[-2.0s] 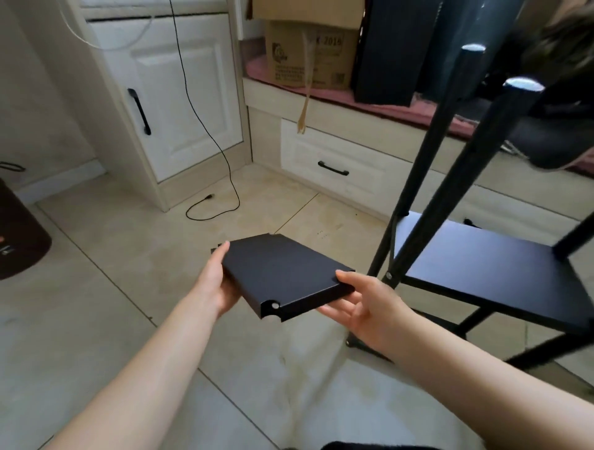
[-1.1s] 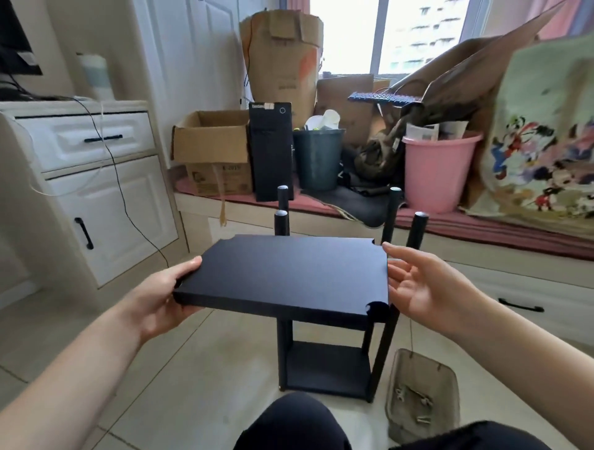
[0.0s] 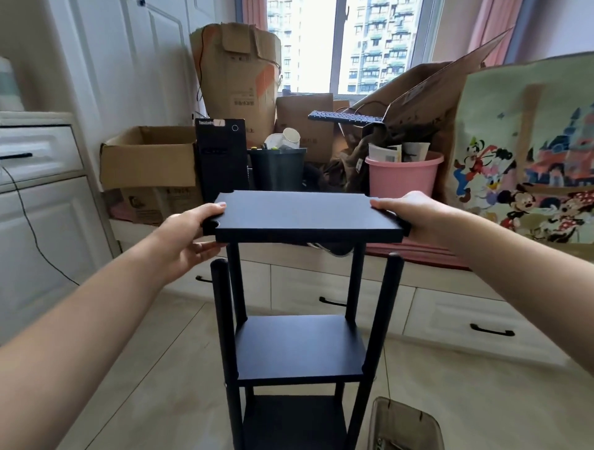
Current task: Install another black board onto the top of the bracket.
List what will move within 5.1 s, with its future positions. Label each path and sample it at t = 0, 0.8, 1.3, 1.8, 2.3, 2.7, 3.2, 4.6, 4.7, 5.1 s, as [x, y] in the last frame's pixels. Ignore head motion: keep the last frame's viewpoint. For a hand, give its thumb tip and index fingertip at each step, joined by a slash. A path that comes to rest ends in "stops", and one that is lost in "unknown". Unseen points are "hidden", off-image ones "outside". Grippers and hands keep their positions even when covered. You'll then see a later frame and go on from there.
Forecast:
black notched shelf board: [304, 214] [304, 241] [303, 243] [304, 244] [301, 246] [303, 247] [304, 246] [298, 254] stops
left hand: [226, 206]/[227, 213] [234, 236]/[240, 242] [237, 239]/[239, 245] [236, 234]/[244, 252] [237, 251]/[240, 260] [237, 250]/[242, 258] [236, 254]/[239, 259] [236, 243]/[238, 240] [236, 244]/[238, 237] [243, 252]/[244, 264]
right hand: [369, 204]/[385, 214] [360, 227]/[369, 236] [360, 232]/[365, 239] [359, 233]/[367, 240] [359, 231]/[364, 242] [364, 237]/[368, 251] [367, 247]/[369, 254] [368, 253]/[366, 263] stops

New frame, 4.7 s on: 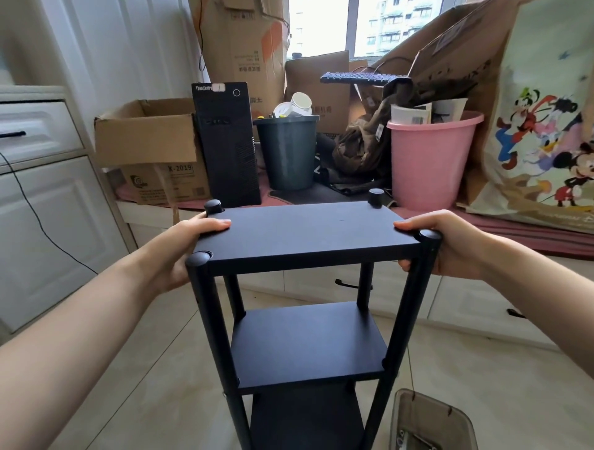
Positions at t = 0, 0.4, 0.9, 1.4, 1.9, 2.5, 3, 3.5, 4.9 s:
black notched shelf board: [305, 234] [307, 236] [308, 238] [307, 257] [304, 260] [299, 262] [276, 267] [283, 269] [298, 258]
black four-post shelf rack: [307, 344] [307, 344] [307, 344] [307, 344] [307, 344] [305, 348] [288, 360] [303, 385] [325, 402]
left hand: [230, 222]/[234, 215] [233, 232]/[241, 246] [230, 257]/[220, 276] [221, 276]/[231, 283] [219, 279]/[240, 279] [213, 276]/[220, 287] [233, 294]/[252, 309] [275, 313]/[307, 326] [313, 301]/[324, 298]
right hand: [395, 233]/[390, 244] [393, 231]/[393, 247] [396, 233]/[393, 243] [392, 254]/[372, 257] [391, 253]/[372, 254] [403, 251]/[396, 255] [323, 277]/[309, 297] [311, 288]/[300, 285] [327, 271]/[326, 280]

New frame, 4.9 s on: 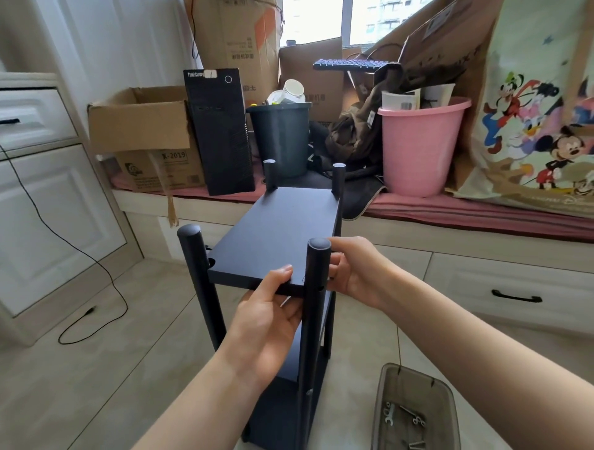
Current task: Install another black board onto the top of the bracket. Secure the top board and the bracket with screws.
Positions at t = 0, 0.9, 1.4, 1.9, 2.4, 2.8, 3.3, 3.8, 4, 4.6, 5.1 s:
black notched shelf board: [283, 232] [309, 235] [313, 241] [314, 246] [305, 247] [309, 256] [297, 248] [289, 250] stops
black four-post shelf rack: [304, 357] [340, 319] [343, 316] [345, 319] [338, 325] [335, 364] [318, 389] [309, 399] stops
translucent plastic hardware bin: [415, 410] [415, 410] [415, 410] [415, 410] [370, 431] outside stops
silver screw: hidden hidden hidden hidden hidden hidden [371, 314] [365, 318] [366, 318] [359, 312] [358, 312]
left hand: [295, 268]/[307, 267] [312, 254]/[316, 259] [315, 255]/[315, 265] [317, 256]/[324, 272] [316, 259]/[321, 269] [325, 287]/[325, 293] [324, 280]/[322, 285] [321, 278]/[322, 287] [322, 278]/[322, 297] stops
right hand: [311, 245]/[310, 254] [422, 427]/[418, 430] [414, 434]/[405, 429] [395, 443]/[384, 436] outside [353, 416]/[353, 416] [382, 314]/[386, 325] [380, 332]/[390, 347] [380, 332]/[390, 344] [360, 321]/[372, 330] [360, 313]/[369, 325]

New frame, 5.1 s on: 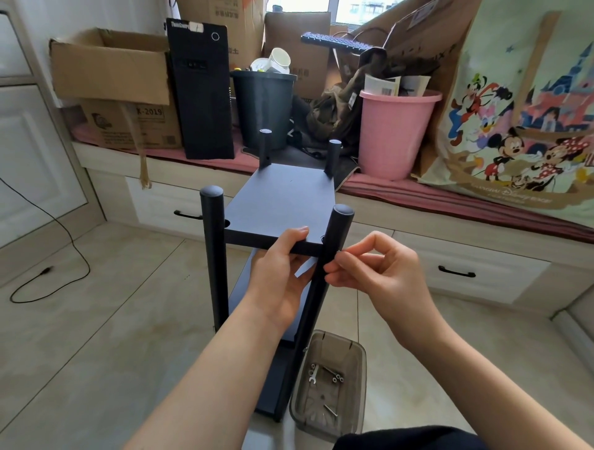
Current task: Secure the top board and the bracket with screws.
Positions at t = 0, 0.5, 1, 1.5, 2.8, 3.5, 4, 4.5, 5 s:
black notched shelf board: [283, 202] [286, 203] [282, 202] [282, 202] [291, 202] [292, 200] stops
left hand: [309, 232]/[308, 241] [310, 233]/[313, 236] [311, 231]/[313, 237] [313, 230]/[315, 235] [309, 228]/[306, 241] [309, 233]/[323, 229] [304, 231]/[320, 225] [307, 230]/[323, 221] [305, 219]/[319, 211]
right hand: [342, 255]/[348, 264] [333, 259]/[349, 263] [337, 258]/[347, 261] [336, 258]/[346, 261] [337, 248]/[339, 215] [329, 254]/[326, 221] [328, 251]/[328, 221] [332, 250]/[329, 222] [332, 258]/[349, 261]

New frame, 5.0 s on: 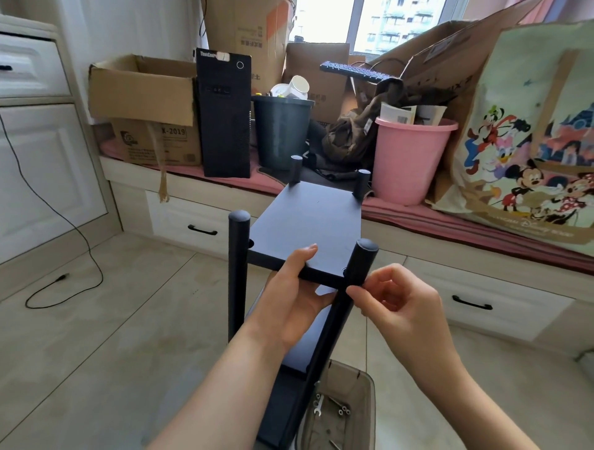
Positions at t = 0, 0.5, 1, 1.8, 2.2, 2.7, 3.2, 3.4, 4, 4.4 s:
silver screw: hidden hidden [362, 289] [356, 282] [352, 283] stops
left hand: [319, 247]/[333, 239] [319, 245]/[336, 237] [335, 265]/[334, 275] [327, 250]/[335, 236] [328, 247]/[328, 236] [321, 248]/[322, 230] [327, 255]/[339, 249] [325, 254]/[331, 246] [326, 254]/[329, 247] [329, 255]/[324, 243]
right hand: [345, 290]/[363, 294] [355, 291]/[363, 295] [356, 301]/[366, 292] [357, 288]/[354, 290] [358, 287]/[352, 293] [352, 283]/[351, 241] [353, 282]/[342, 233] stops

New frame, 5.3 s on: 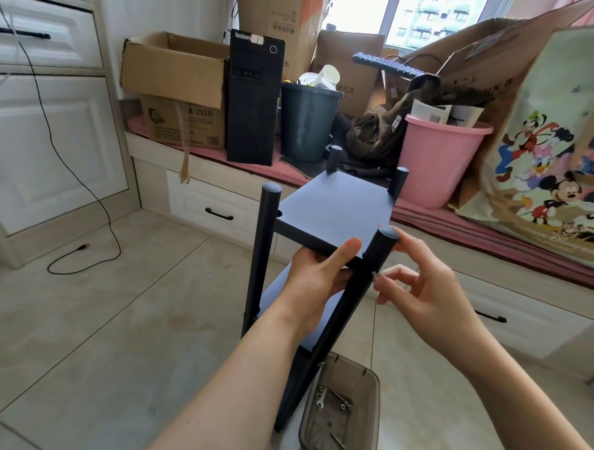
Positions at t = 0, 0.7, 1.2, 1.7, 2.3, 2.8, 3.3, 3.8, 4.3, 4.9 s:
black notched shelf board: [337, 211] [338, 210] [338, 210] [339, 211] [361, 217] [360, 213] [359, 220] [353, 213] [357, 214] [360, 212]
black four-post shelf rack: [318, 332] [321, 329] [325, 322] [325, 328] [316, 306] [315, 296] [312, 299] [307, 292] [311, 290] [315, 291]
left hand: [359, 243]/[356, 234] [350, 234]/[356, 228] [347, 225]/[352, 224] [345, 238]/[354, 232] [407, 258]/[402, 261] [399, 246]/[394, 247] [375, 247]/[373, 237] [367, 236]/[368, 229] [370, 238]/[385, 232] [381, 237]/[388, 231]
right hand: [376, 279]/[381, 227] [377, 280]/[379, 231] [365, 282]/[376, 233] [372, 276]/[389, 234] [425, 281]/[427, 278] [412, 273]/[429, 211] [413, 289]/[411, 236] [400, 283]/[402, 228] [407, 282]/[419, 223] [395, 271]/[417, 224]

